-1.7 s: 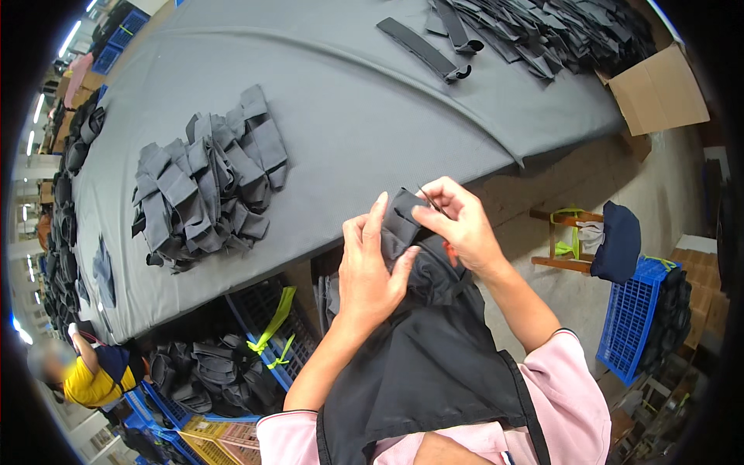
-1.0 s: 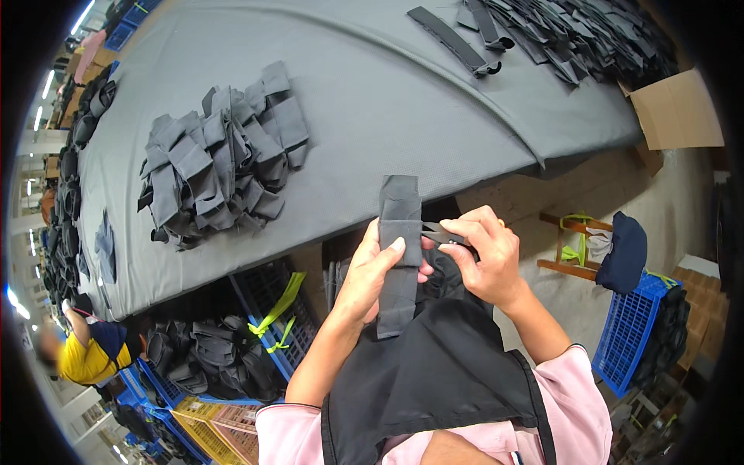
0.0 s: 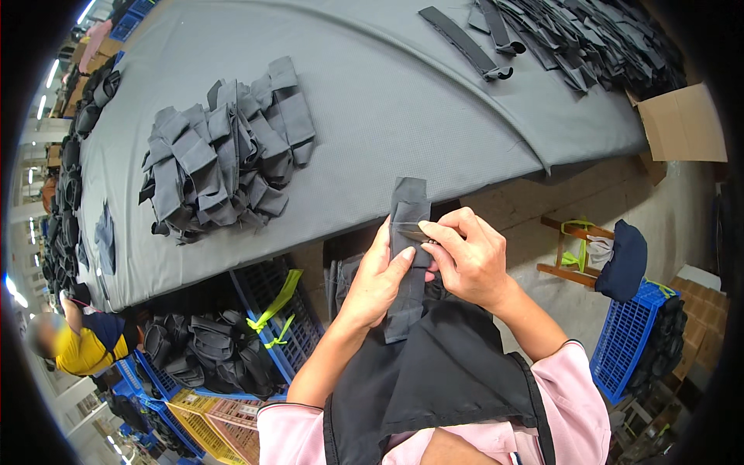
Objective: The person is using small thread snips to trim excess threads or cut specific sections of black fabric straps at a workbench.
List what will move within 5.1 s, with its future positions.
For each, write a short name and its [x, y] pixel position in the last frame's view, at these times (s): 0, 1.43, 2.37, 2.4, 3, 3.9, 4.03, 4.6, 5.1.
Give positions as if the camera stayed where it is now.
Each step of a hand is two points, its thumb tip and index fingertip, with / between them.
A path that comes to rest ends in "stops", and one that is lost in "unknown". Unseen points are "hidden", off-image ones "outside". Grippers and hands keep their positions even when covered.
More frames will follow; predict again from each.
dark gray fabric strap: [408, 258] [397, 248] [396, 244] [396, 244] [397, 247] [399, 242] [395, 251] [400, 273] [404, 276]
black thread snips: [425, 238] [453, 255] [440, 253] [440, 254] [439, 251] [427, 267] [432, 260] [423, 265] [423, 268]
left hand: [415, 247]/[410, 212] [391, 244]/[395, 218] [399, 248]/[382, 208] [400, 248]/[383, 209] [401, 250]/[385, 210] [403, 245]/[397, 231] [404, 253]/[396, 229] [410, 287]/[414, 244] [416, 291]/[419, 250]
right hand: [434, 244]/[428, 226] [443, 265]/[455, 242] [441, 259]/[444, 243] [442, 260]/[445, 243] [437, 260]/[443, 241] [415, 262]/[413, 252] [422, 266]/[418, 252] [434, 271]/[420, 252] [430, 274]/[417, 258]

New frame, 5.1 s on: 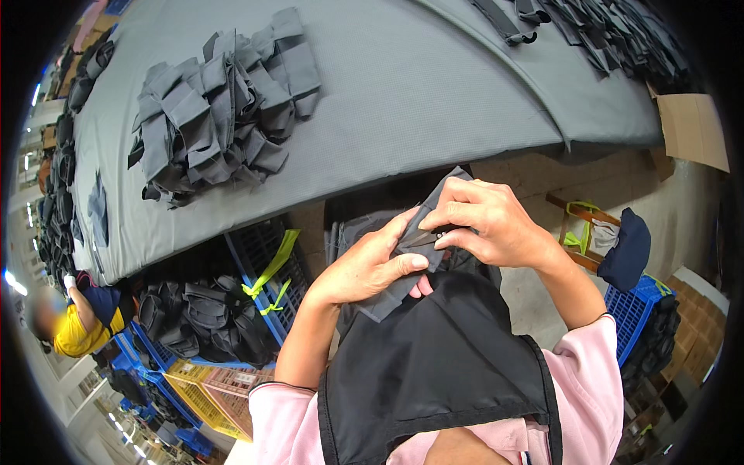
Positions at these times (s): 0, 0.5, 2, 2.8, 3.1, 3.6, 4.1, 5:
dark gray fabric strap: [415, 242] [415, 224] [417, 231] [426, 231] [427, 229] [424, 232] [379, 193] [375, 185]
black thread snips: [437, 235] [463, 227] [474, 217] [440, 215] [438, 212] [440, 216] [462, 200] [430, 257]
left hand: [429, 260]/[432, 214] [426, 242]/[425, 202] [424, 243]/[431, 216] [435, 248]/[435, 207] [433, 246]/[434, 206] [433, 248]/[430, 206] [374, 183]/[386, 170] [364, 159]/[376, 159]
right hand: [444, 242]/[432, 222] [465, 229]/[463, 209] [469, 225]/[477, 203] [458, 228]/[446, 201] [458, 226]/[445, 200] [462, 226]/[442, 201] [464, 218]/[461, 198] [441, 261]/[435, 248]

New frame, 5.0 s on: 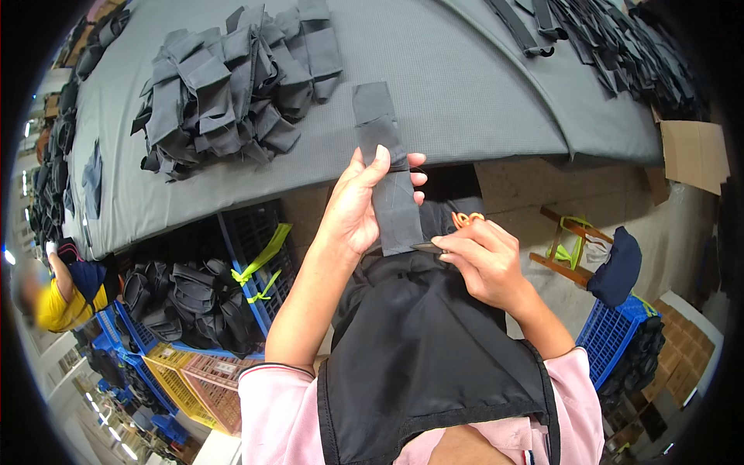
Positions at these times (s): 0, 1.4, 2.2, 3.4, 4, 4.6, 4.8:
dark gray fabric strap: [389, 172] [393, 168] [392, 161] [402, 171] [402, 171] [406, 174] [407, 175]
black thread snips: [438, 249] [421, 247] [426, 282] [451, 230] [455, 242] [457, 247] [449, 244]
left hand: [382, 145]/[391, 148] [382, 139]/[397, 145] [389, 125]/[388, 123] [402, 147]/[405, 149] [404, 152]/[407, 149] [410, 159]/[412, 155] [410, 161]/[414, 158]
right hand: [447, 254]/[444, 240] [432, 257]/[431, 239] [429, 270]/[421, 244] [457, 241]/[454, 224] [457, 251]/[459, 229] [459, 252]/[462, 237] [454, 252]/[456, 237]

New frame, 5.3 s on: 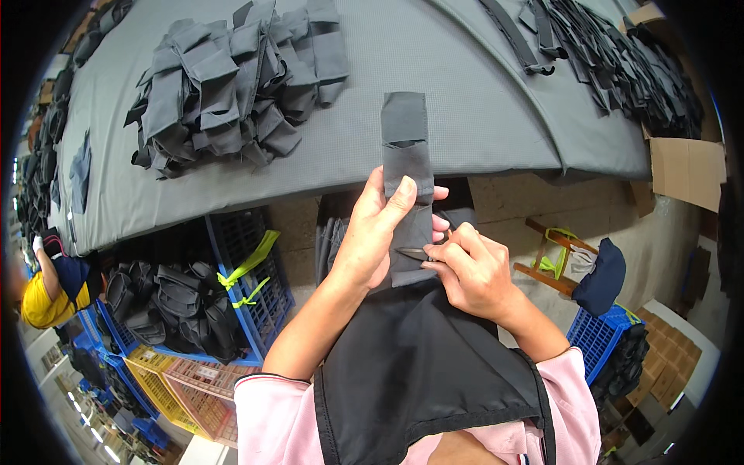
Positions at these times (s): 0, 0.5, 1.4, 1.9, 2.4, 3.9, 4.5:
dark gray fabric strap: [412, 192] [414, 208] [404, 255] [414, 252] [412, 251] [418, 254] [402, 206]
black thread snips: [424, 256] [455, 226] [465, 198] [458, 240] [455, 240] [448, 242] [462, 298]
left hand: [408, 175]/[418, 173] [414, 223]/[400, 169] [419, 246]/[393, 239] [427, 289]/[411, 233] [428, 299]/[416, 217] [429, 272]/[428, 233] [402, 171]/[382, 184]
right hand: [433, 263]/[433, 249] [442, 232]/[445, 198] [448, 198]/[438, 196] [453, 249]/[462, 233] [458, 248]/[464, 236] [451, 246]/[454, 232] [452, 283]/[450, 261]

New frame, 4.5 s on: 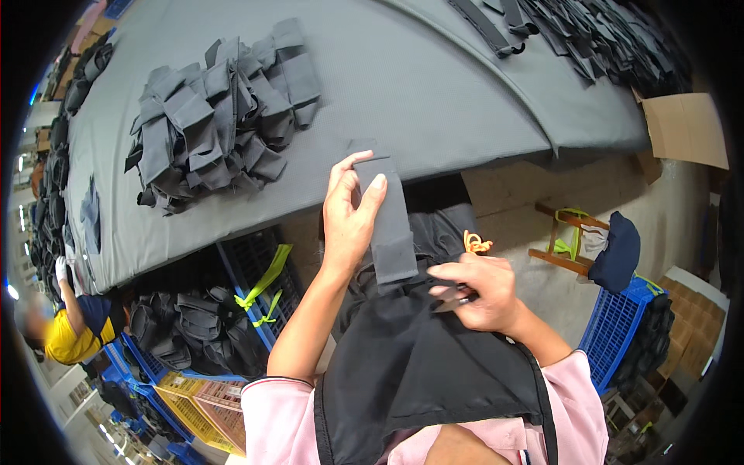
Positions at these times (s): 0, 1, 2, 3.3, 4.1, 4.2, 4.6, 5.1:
dark gray fabric strap: [388, 214] [395, 210] [404, 211] [407, 213] [410, 221] [407, 221] [427, 230] [407, 227]
black thread snips: [455, 298] [460, 216] [438, 222] [430, 223] [457, 214] [470, 222] [444, 182] [465, 242]
left hand: [383, 180]/[367, 194] [397, 219]/[389, 223] [408, 227]/[393, 232] [415, 234]/[399, 235] [405, 217]/[400, 234] [399, 213]/[393, 235] [415, 234]/[425, 231] [397, 202]/[407, 197]
right hand: [445, 284]/[438, 263] [447, 222]/[456, 199] [438, 232]/[442, 209] [431, 231]/[435, 207] [450, 224]/[454, 204] [455, 236]/[462, 205] [419, 198]/[430, 206] [451, 252]/[456, 230]

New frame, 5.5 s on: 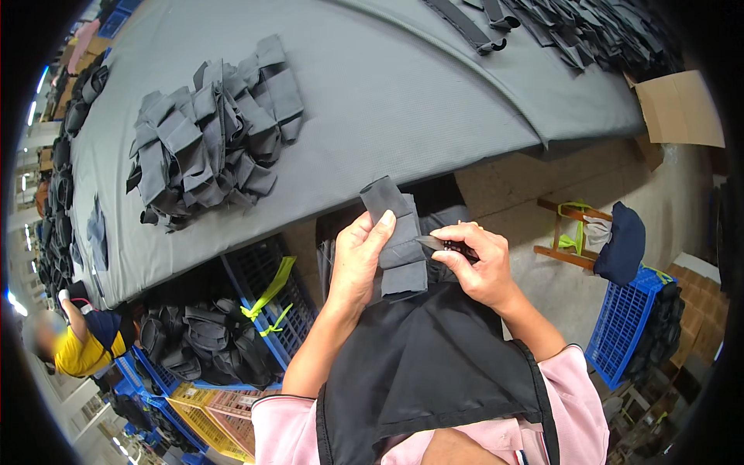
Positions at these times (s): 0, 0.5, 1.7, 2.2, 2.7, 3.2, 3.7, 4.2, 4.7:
dark gray fabric strap: [399, 236] [406, 243] [405, 245] [401, 242] [410, 242] [405, 240] [398, 238] [402, 246] [405, 252]
black thread snips: [446, 245] [431, 256] [423, 254] [440, 249] [433, 255] [447, 245] [442, 264] [443, 269] [444, 270]
left hand: [390, 212]/[403, 211] [396, 215]/[399, 223] [403, 213]/[409, 214] [391, 210]/[399, 210] [397, 212]/[401, 225] [392, 206]/[402, 209] [379, 203]/[386, 203] [387, 213]/[389, 221] [396, 221]/[388, 231]
right hand: [437, 252]/[440, 234] [436, 262]/[435, 243] [429, 249]/[433, 239] [435, 263]/[440, 236] [438, 263]/[437, 242] [444, 259]/[446, 239] [445, 275]/[447, 257] [449, 277]/[451, 263] [448, 279]/[449, 263]

